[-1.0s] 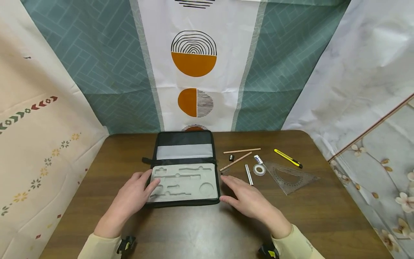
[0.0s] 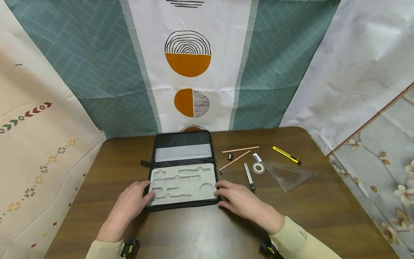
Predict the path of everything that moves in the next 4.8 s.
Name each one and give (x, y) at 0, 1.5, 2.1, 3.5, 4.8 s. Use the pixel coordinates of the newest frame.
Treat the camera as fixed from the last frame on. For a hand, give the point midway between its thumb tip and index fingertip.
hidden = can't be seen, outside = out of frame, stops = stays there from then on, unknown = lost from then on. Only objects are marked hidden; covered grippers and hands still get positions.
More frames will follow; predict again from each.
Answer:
black zip case with grey foam insert: (183, 168) (194, 169) stops
left hand: (149, 190) (162, 191) stops
right hand: (215, 200) (226, 201) (228, 201) (248, 180) (250, 182)

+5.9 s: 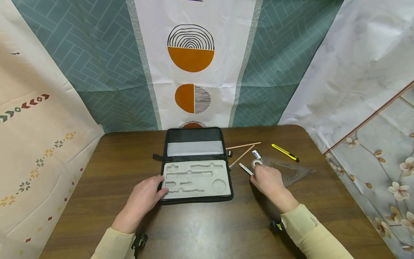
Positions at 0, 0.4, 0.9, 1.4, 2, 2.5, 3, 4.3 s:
silver drawing compass with black head: (249, 171) (249, 172) (249, 172) (249, 172) (249, 171) (248, 171) (243, 168) (196, 183)
right hand: (254, 179) (254, 177) (254, 176) (253, 177) (253, 177) (253, 175) (246, 171) (200, 185)

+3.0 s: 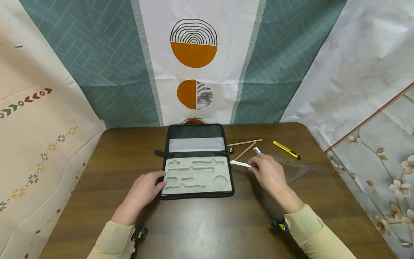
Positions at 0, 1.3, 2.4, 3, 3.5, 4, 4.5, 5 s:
silver drawing compass with black head: (245, 165) (198, 179) (183, 187) stops
right hand: (248, 168) (201, 181) (186, 188) (185, 188) (185, 188) (189, 188) (194, 188) (195, 188)

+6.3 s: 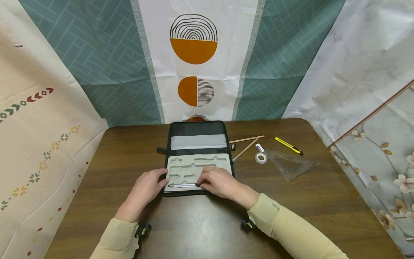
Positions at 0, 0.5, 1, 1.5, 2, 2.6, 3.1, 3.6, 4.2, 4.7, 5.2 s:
right hand: (197, 185) (201, 182) (214, 175) (231, 167) (244, 162) (253, 159) stops

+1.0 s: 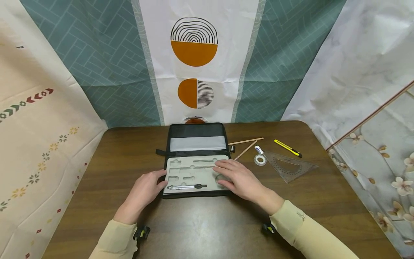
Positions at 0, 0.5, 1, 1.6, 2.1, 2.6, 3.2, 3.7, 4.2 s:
right hand: (214, 176) (231, 169) (243, 164) (252, 160) stops

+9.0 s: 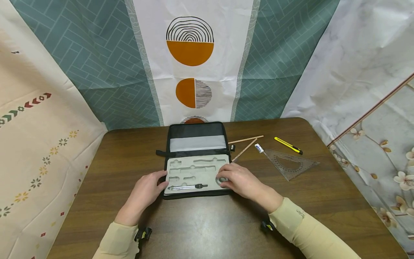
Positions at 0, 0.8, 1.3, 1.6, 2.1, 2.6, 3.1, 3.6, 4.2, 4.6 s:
right hand: (217, 183) (217, 183) (219, 183) (220, 183) (219, 183) (219, 183) (217, 184) (221, 172) (227, 154) (229, 149)

